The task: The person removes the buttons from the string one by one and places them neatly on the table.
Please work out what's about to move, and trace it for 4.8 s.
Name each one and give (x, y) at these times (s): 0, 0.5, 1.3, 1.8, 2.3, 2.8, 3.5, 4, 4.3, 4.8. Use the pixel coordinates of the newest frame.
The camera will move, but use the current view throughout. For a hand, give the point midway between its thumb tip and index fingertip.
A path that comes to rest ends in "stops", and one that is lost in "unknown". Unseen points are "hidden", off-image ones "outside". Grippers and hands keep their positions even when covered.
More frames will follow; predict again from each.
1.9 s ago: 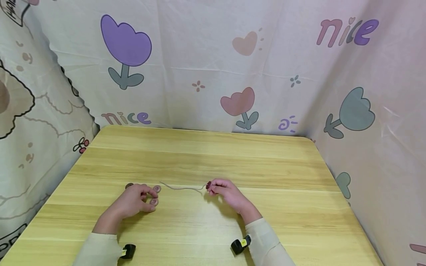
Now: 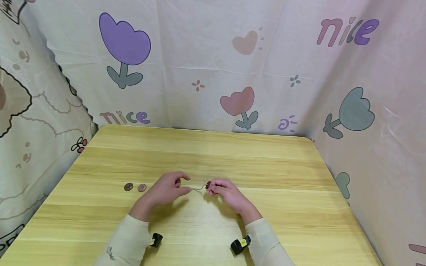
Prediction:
dark red button: (208, 185) (208, 185) (208, 185) (208, 185) (208, 185) (208, 185) (203, 185) (198, 184) (196, 182) (190, 181)
thin beige string: (196, 189) (200, 188) (203, 187) (203, 186) (202, 183) (200, 185) (207, 186) (204, 185) (203, 185) (200, 184)
left hand: (186, 187) (192, 187) (199, 189) (197, 190) (199, 184) (206, 189) (201, 189) (195, 188) (193, 187) (187, 185)

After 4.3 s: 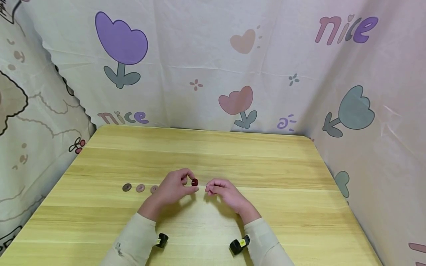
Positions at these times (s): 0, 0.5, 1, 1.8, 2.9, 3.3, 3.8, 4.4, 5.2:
dark red button: (194, 183) (188, 181) (183, 179) (174, 179) (161, 177) (157, 177) (152, 177) (144, 178) (134, 180)
thin beige string: (202, 185) (198, 184) (196, 183) (191, 183) (186, 182) (184, 183) (182, 183) (179, 183) (176, 183)
left hand: (191, 187) (185, 185) (179, 184) (170, 182) (157, 180) (152, 180) (147, 181) (140, 181) (130, 185)

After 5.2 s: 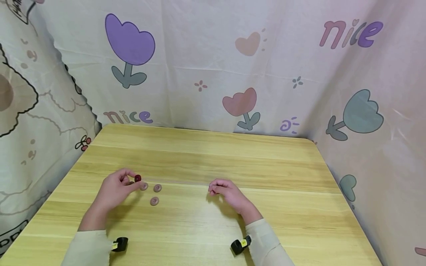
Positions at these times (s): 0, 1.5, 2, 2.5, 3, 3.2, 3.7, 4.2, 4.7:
dark red button: (138, 178) (140, 197) stops
thin beige string: (179, 183) (200, 192) (200, 193) (200, 192) (200, 192) (200, 192) (200, 192) stops
left hand: (134, 183) (135, 202) (134, 203) (137, 196) (155, 185) (161, 183) (177, 181) (187, 182) (199, 183)

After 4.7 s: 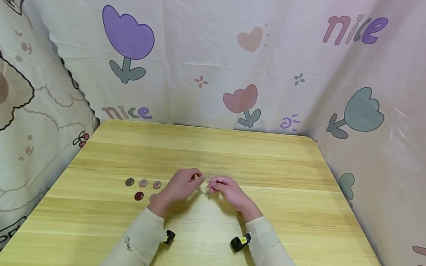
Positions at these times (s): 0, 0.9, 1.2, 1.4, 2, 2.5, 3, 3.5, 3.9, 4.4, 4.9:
thin beige string: (202, 192) (205, 192) (205, 191) (206, 189) (204, 185) (204, 182) (203, 182) (203, 185) (204, 186) (203, 186) (202, 183)
left hand: (199, 180) (209, 181) (205, 183) (202, 183) (198, 182) (199, 183) (199, 182) (203, 183) (203, 184) (204, 185) (207, 188)

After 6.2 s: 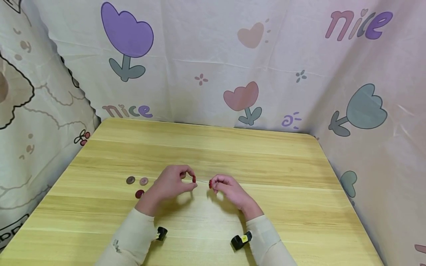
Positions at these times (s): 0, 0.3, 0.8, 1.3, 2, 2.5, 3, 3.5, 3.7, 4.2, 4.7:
bright red button: (194, 180) (186, 177) (177, 175) (172, 174) (163, 174) (155, 174) (147, 174) (141, 175) (140, 176) (134, 178) (128, 181)
thin beige string: (202, 182) (198, 180) (194, 180) (191, 179) (187, 180) (184, 180) (181, 180) (179, 180) (178, 181) (177, 181) (183, 188)
left hand: (191, 184) (183, 183) (173, 180) (168, 179) (158, 178) (152, 180) (142, 178) (137, 179) (136, 180) (129, 181) (122, 184)

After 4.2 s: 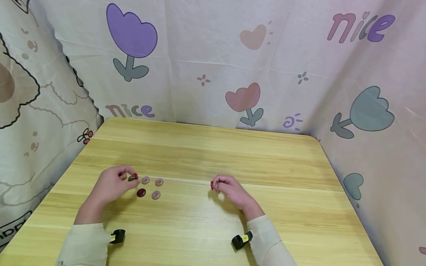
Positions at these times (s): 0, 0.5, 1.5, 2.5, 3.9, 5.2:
bright red button: (136, 177) (130, 179) (128, 189) stops
bright red button: (212, 185) (212, 190) stops
thin beige string: (178, 180) (185, 188) (190, 191) (191, 191) (201, 199) (207, 198)
left hand: (131, 180) (125, 183) (124, 193) (130, 181) (190, 188) (201, 200)

